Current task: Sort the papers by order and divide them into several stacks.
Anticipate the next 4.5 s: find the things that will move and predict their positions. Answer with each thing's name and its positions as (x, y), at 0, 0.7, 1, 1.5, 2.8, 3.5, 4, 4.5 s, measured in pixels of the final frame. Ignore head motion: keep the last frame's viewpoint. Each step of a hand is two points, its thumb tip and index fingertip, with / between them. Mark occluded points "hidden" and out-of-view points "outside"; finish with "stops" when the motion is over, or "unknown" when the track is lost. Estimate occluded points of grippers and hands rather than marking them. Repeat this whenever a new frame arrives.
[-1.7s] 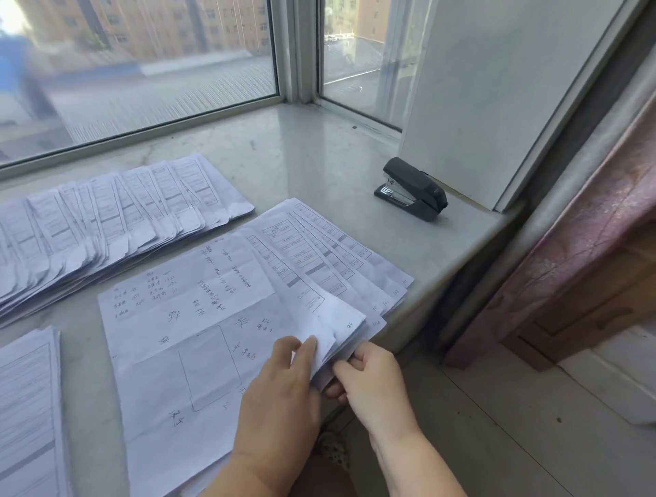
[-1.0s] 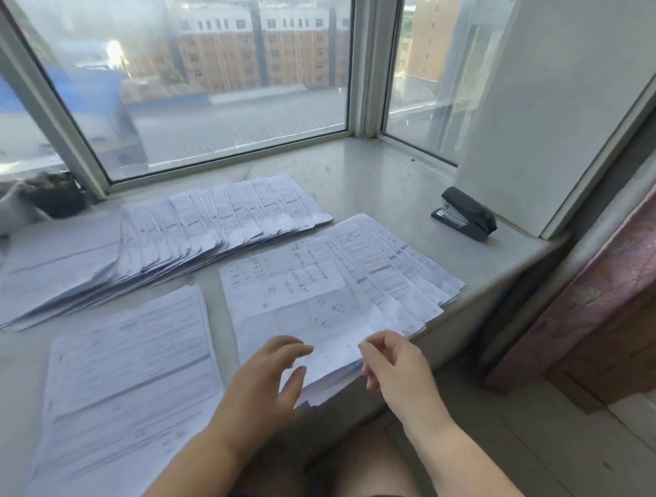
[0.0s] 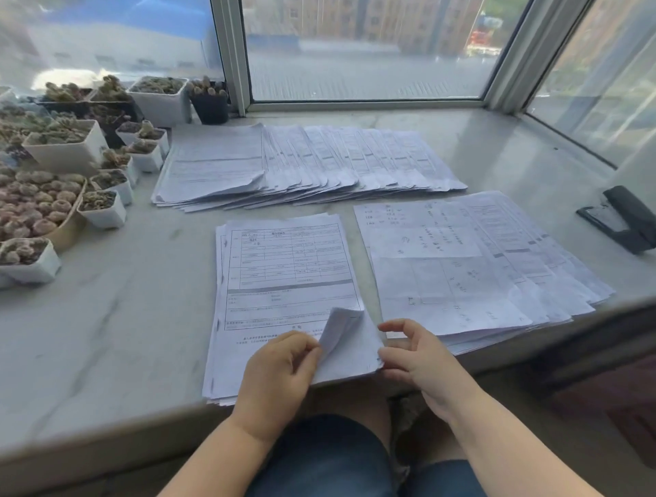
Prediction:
printed form sheets: (290, 297) (291, 297) (291, 299) (344, 211) (275, 131) (301, 114) (336, 130) hidden
long fanned stack of forms: (302, 164) (302, 164) (302, 164) (302, 164) (289, 193) (285, 181) (263, 175) (283, 164)
left hand: (317, 351)/(319, 361) (320, 346)/(310, 325) (321, 366)/(336, 343) (297, 256)/(296, 227) (251, 176)/(254, 143) (260, 184)/(243, 156) (213, 162)/(221, 163) (247, 189)/(261, 163)
right hand: (376, 352)/(375, 330) (369, 341)/(361, 354) (371, 320)/(355, 339) (394, 255)/(385, 255) (298, 154)/(299, 150) (313, 142)/(309, 133) (353, 135)/(347, 130) (285, 172)/(282, 171)

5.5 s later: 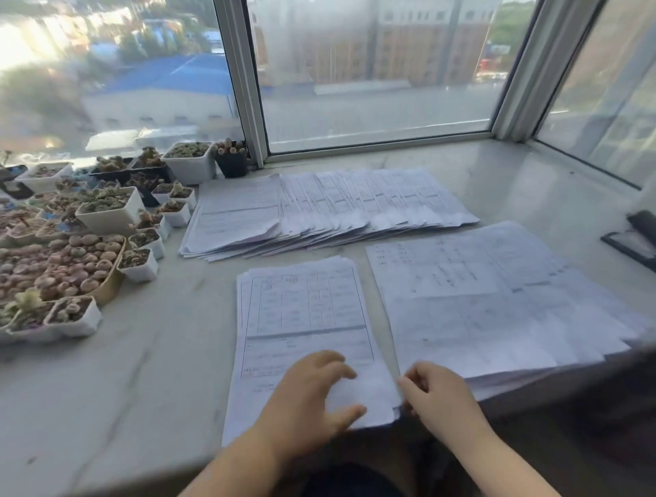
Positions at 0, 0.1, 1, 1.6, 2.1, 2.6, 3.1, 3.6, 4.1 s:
bundle of printed forms: (305, 333) (305, 333) (307, 342) (309, 341) (318, 341) (324, 341) (325, 338) (326, 323) (487, 185)
left hand: (368, 406)/(362, 374) (377, 448)/(368, 411) (343, 406)/(367, 374) (345, 398)/(342, 410) (347, 394)/(341, 413) (346, 382)/(320, 415) (361, 421)/(345, 367) (357, 412)/(354, 381) (295, 248)/(287, 226)
right hand: (397, 380)/(404, 395) (397, 394)/(405, 408) (386, 422)/(388, 398) (394, 406)/(384, 403) (381, 394)/(375, 407) (383, 404)/(374, 413) (388, 405)/(377, 422) (369, 358)/(355, 352) (481, 209)/(481, 214)

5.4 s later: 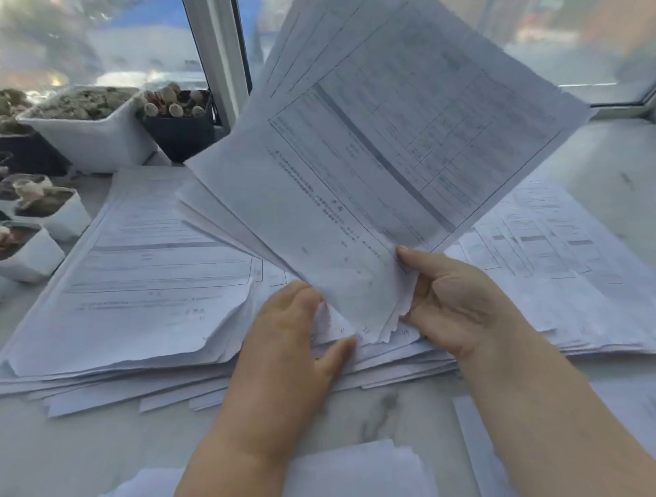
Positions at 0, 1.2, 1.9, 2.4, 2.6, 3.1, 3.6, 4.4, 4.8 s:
bundle of printed forms: (384, 159) (408, 160) (415, 174) (420, 162) (437, 149) (269, 262) hidden hidden hidden
long fanned stack of forms: (272, 277) (303, 263) (322, 267) (303, 270) (307, 285) (343, 246) (307, 260) (319, 263) (302, 264)
left hand: (357, 338)/(342, 317) (337, 319)/(329, 296) (302, 312)/(286, 244) (181, 320)/(203, 307) (140, 318)/(158, 330) (127, 299)/(126, 285) (250, 348)/(261, 297) (239, 323)/(233, 348) (237, 315)/(231, 347)
right hand: (389, 252)/(368, 241) (406, 244)/(392, 240) (400, 244)/(379, 234) (399, 244)/(383, 236) (461, 215)/(447, 208) (308, 271)/(311, 266) (329, 287)/(343, 296) (318, 286)/(333, 291) (328, 307)/(340, 304)

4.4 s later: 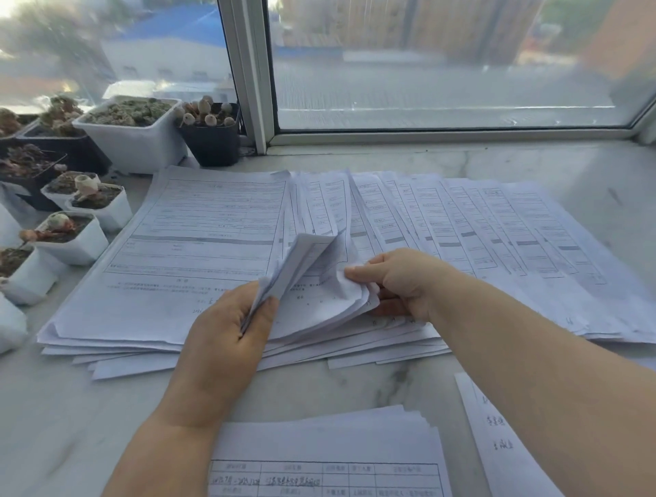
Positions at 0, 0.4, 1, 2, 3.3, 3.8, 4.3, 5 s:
printed form sheets: (328, 459) (328, 459) (328, 459) (328, 459) (328, 459) (328, 459) (328, 459) (304, 479)
long fanned stack of forms: (338, 256) (324, 257) (320, 254) (322, 260) (351, 258) stops
left hand: (273, 301)/(266, 324) (272, 294)/(266, 322) (278, 298)/(286, 309) (280, 300)/(292, 310) (320, 330)/(313, 312) unknown
right hand: (338, 276)/(351, 281) (345, 295)/(357, 292) (348, 282)/(361, 289) (346, 281)/(356, 284) unknown

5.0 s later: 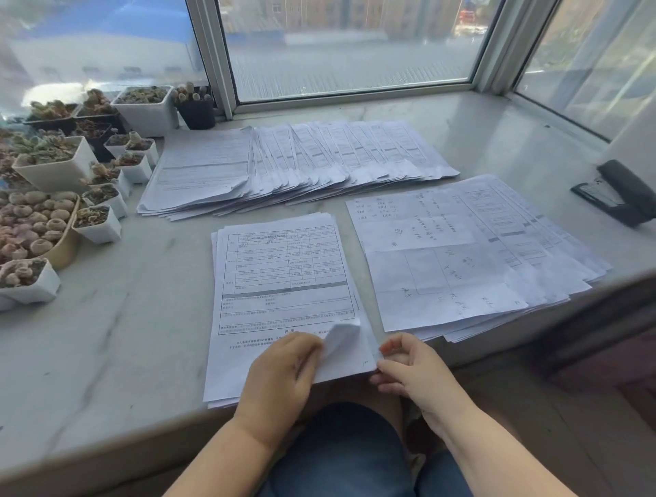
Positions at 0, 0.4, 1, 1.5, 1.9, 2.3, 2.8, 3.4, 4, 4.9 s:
printed form sheets: (287, 297) (284, 296) (283, 292) (397, 168) (621, 124) (527, 176) (479, 169) (517, 226) hidden hidden
fanned paper stack with handwritten top sheet: (466, 254) (466, 254) (466, 254) (466, 254) (466, 254) (385, 268) (397, 270) (426, 262) (465, 255) (465, 255)
left hand: (319, 353)/(325, 349) (349, 379)/(343, 360) (312, 362)/(330, 334) (446, 280)/(457, 226) (595, 306)/(575, 256) (565, 300)/(559, 285) (560, 285)/(543, 255) (514, 244)/(510, 239) (564, 299)/(557, 272) (344, 377)/(343, 341)
right hand: (377, 365)/(378, 353) (367, 363)/(369, 352) (368, 306)/(353, 337) (504, 240)/(493, 226) outside/(648, 207) (604, 236)/(600, 225) (590, 230)/(568, 214) (655, 244)/(638, 237) (610, 263)/(600, 259) (377, 341)/(375, 342)

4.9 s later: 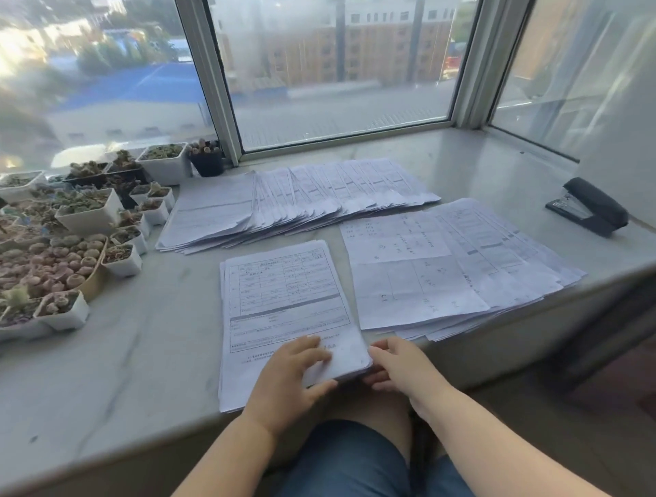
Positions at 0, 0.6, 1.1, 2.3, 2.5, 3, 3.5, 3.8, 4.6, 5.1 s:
printed form sheets: (287, 313) (281, 312) (286, 312) (286, 311) (284, 311) (284, 310) (287, 294) (401, 194) (526, 192) (510, 191)
fanned paper stack with handwritten top sheet: (451, 268) (451, 268) (451, 268) (451, 268) (451, 268) (451, 268) (451, 268) (451, 268) (422, 274) (429, 274)
left hand: (337, 381)/(336, 350) (312, 364)/(317, 367) (315, 349)/(306, 355) (314, 344)/(306, 369) (317, 355)/(314, 362) (319, 356)/(314, 335) (332, 367)/(324, 350) (384, 285)/(378, 254) (540, 308)/(532, 295) (509, 280)/(520, 269)
right hand: (368, 349)/(366, 350) (366, 357)/(361, 346) (355, 339)/(353, 348) (351, 345)/(354, 348) (348, 343)/(352, 351) (357, 346)/(371, 346) (354, 327)/(342, 333) (449, 255)/(445, 247) (567, 248)/(559, 237) (561, 249)/(541, 238)

